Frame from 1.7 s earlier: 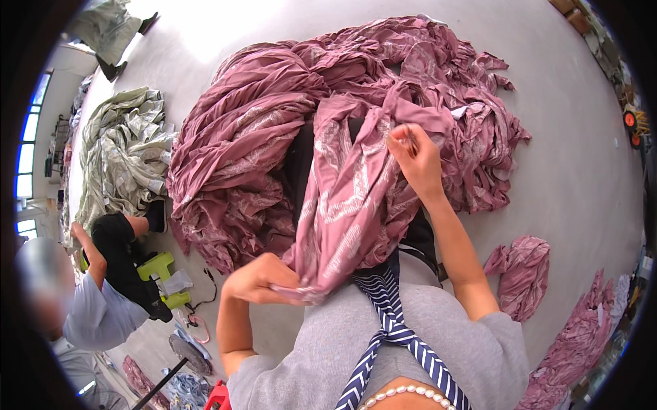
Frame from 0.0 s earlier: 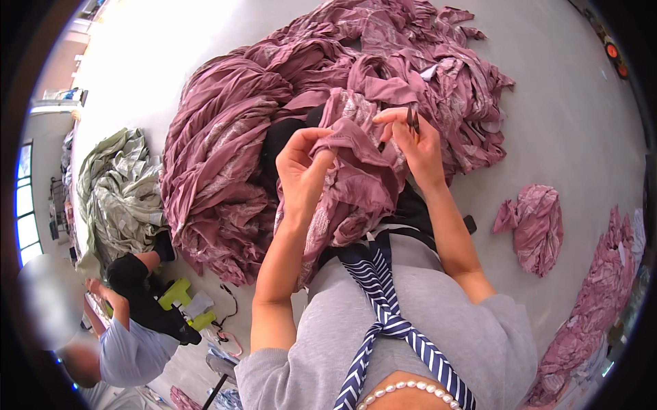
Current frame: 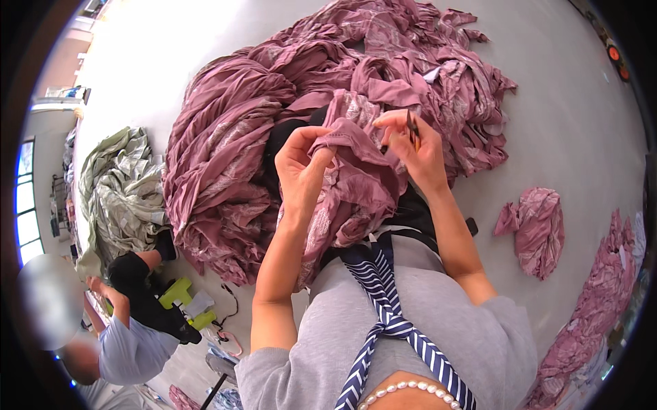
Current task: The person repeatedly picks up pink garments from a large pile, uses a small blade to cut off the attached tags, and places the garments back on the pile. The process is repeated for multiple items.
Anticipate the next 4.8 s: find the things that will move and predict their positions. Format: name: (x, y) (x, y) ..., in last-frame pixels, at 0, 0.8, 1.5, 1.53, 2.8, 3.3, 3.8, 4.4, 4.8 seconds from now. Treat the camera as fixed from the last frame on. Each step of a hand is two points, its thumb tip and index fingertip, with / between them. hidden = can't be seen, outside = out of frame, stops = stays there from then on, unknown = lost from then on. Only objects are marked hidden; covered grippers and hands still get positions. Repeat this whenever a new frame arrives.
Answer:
pink patterned garment: (354, 181) (345, 175) (348, 169) (349, 169) (345, 174) (321, 195) (324, 190) (326, 190) (319, 191)
small black thread snips: (413, 128) (385, 93) (418, 87) (418, 87) (397, 62) (339, 144) (354, 137) (353, 125) (350, 154)
left hand: (333, 149)/(334, 136) (299, 156)/(287, 144) (305, 160)/(291, 149) (316, 163)/(297, 149) (321, 170)/(325, 159) (304, 164)/(315, 157) (297, 164)/(308, 149) (291, 164)/(303, 147) (279, 156)/(288, 144)
right hand: (382, 135)/(379, 126) (365, 105)/(366, 111) (394, 94)/(392, 97) (394, 94)/(392, 97) (376, 68)/(379, 73) (336, 153)/(344, 132) (345, 146)/(352, 129) (340, 132)/(345, 125) (341, 165)/(349, 144)

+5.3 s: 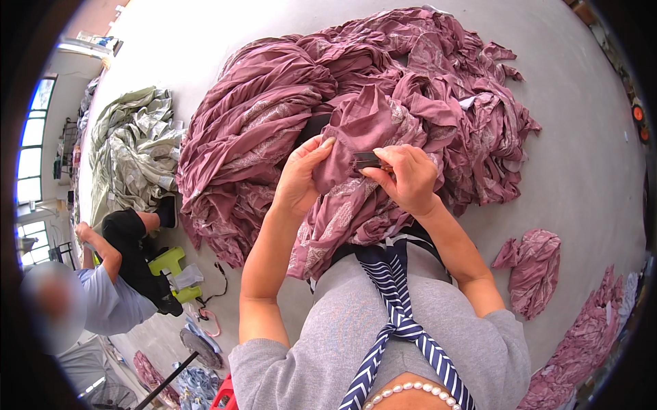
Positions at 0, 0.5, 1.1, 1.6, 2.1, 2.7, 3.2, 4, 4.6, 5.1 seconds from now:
pink patterned garment: (351, 190) (354, 190) (363, 189) (360, 187) (361, 186) (365, 188) (367, 186) (371, 181) (369, 177) (364, 164)
small black thread snips: (372, 160) (389, 156) (403, 130) (407, 179) (399, 184) (414, 153) (404, 152) (409, 158) (468, 112) (552, 143)
left hand: (325, 145)/(335, 133) (326, 143)/(337, 131) (352, 150)/(363, 147) (338, 155)/(333, 151) (354, 151)/(334, 159) (359, 154)/(340, 156) (348, 152)/(333, 153) (349, 167)/(332, 165) (254, 174)/(245, 161) (254, 146)/(254, 145)
right hand: (364, 171)/(380, 153) (377, 168)/(391, 149) (392, 144)/(373, 120) (410, 160)/(402, 152) (376, 173)/(378, 154) (381, 148)/(386, 150) (389, 158)/(401, 142) (385, 152)/(392, 144) (459, 112)/(456, 114) (544, 130)/(536, 119)

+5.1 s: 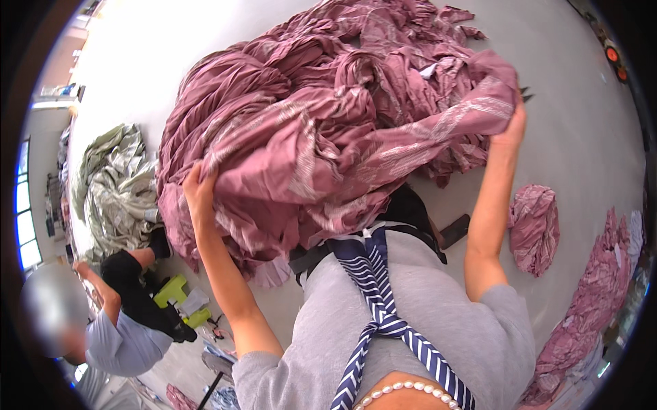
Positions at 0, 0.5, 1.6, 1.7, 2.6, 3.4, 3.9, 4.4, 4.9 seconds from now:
pink patterned garment: (323, 159) (316, 163) (298, 159) (297, 159) (306, 167) (307, 162) (305, 165) (291, 132) (303, 132)
small black thread snips: (525, 95) (507, 95) (367, 140) (370, 143) (369, 189) (346, 165) (400, 192) (359, 157) (382, 141)
left hand: (217, 165)/(218, 163) (238, 159)/(233, 138) (347, 170)/(334, 149) (347, 169)/(333, 150) (290, 151)/(282, 146) (302, 148)/(301, 141) (293, 150)/(283, 143) (322, 156)/(308, 151) (317, 144)/(303, 148)
right hand: (513, 83)/(502, 73) (486, 81)/(478, 75) (343, 142)/(346, 148) (349, 144)/(351, 154) (359, 182)/(357, 164) (339, 161)/(342, 136) (385, 186)/(390, 175) (331, 163)/(336, 144) (364, 142)/(371, 128)

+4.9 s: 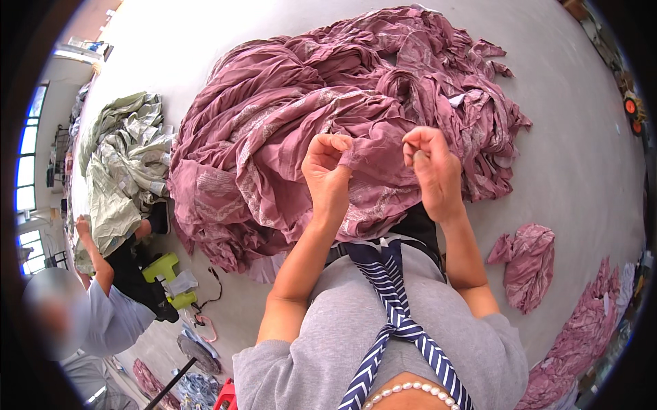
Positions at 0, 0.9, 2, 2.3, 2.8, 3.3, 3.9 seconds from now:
pink patterned garment: (344, 133) (347, 132) (343, 137) (337, 140) (337, 140) (338, 139) (347, 163)
small black thread snips: (419, 156) (405, 170) (449, 144) (413, 152) (410, 160) (410, 156) (485, 134)
left hand: (355, 148)/(341, 148) (359, 149)/(345, 150) (392, 166)/(389, 154) (392, 168)/(388, 157) (399, 176)/(394, 166) (401, 179)/(397, 171) (305, 153)/(283, 133)
right hand: (404, 154)/(409, 142) (379, 179)/(397, 155) (425, 135)/(433, 129) (409, 162)/(421, 142) (407, 169)/(417, 151) (399, 161)/(404, 141) (482, 129)/(477, 136)

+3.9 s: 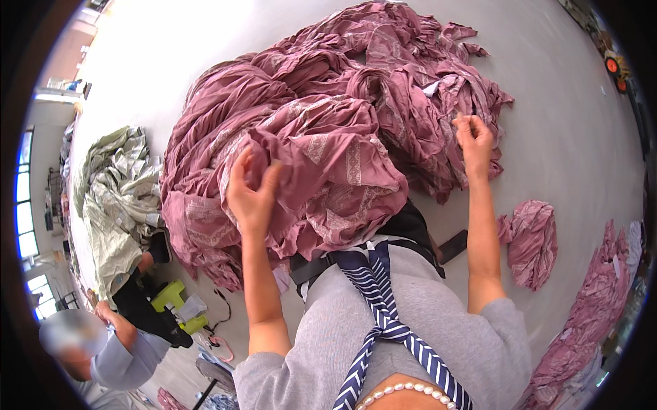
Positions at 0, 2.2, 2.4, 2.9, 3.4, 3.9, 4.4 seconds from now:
pink patterned garment: (323, 174) (309, 181) (312, 179) (312, 169) (317, 176) (309, 166) (307, 167)
small black thread snips: (462, 121) (408, 154) (415, 170) (365, 233) (364, 206) (381, 175) (387, 166)
left hand: (280, 171)/(257, 154) (233, 219)/(234, 210) (228, 216)/(211, 210) (357, 176)/(356, 188) (292, 174)/(285, 196) (346, 209)/(334, 172) (327, 184)/(337, 184)
right hand: (458, 117)/(454, 125) (390, 153)/(392, 154) (399, 168)/(403, 164) (365, 217)/(355, 207) (361, 209)/(361, 193) (369, 184)/(372, 172) (370, 176)/(375, 167)

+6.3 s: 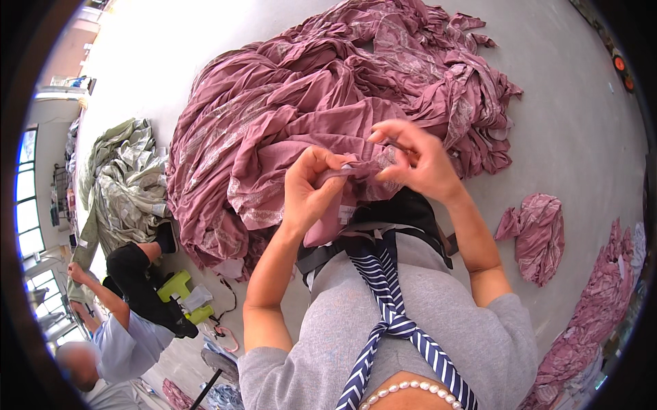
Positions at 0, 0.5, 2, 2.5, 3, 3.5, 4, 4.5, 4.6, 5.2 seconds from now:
pink patterned garment: (323, 146) (333, 157) (329, 158) (331, 157) (325, 161) (325, 162) (323, 164) stops
small black thread snips: (400, 152) (392, 137) (411, 106) (414, 111) (360, 138) (361, 137) (361, 138) (356, 153) (356, 155) (389, 131)
left hand: (344, 175)/(341, 169) (329, 162)/(342, 172) (317, 173)/(319, 161) (301, 140)/(311, 127) (304, 146)/(315, 133) (304, 146)/(315, 133) (303, 147)/(313, 134) (309, 144)/(312, 131) (310, 144)/(313, 131) (301, 148)/(314, 137)
right hand: (376, 168)/(380, 147) (375, 146)/(379, 159) (391, 108)/(393, 114) (395, 114)/(407, 105) (355, 145)/(365, 132) (354, 144)/(364, 132) (358, 148)/(366, 130) (354, 164)/(359, 142) (356, 167)/(359, 145) (377, 139)/(387, 118)

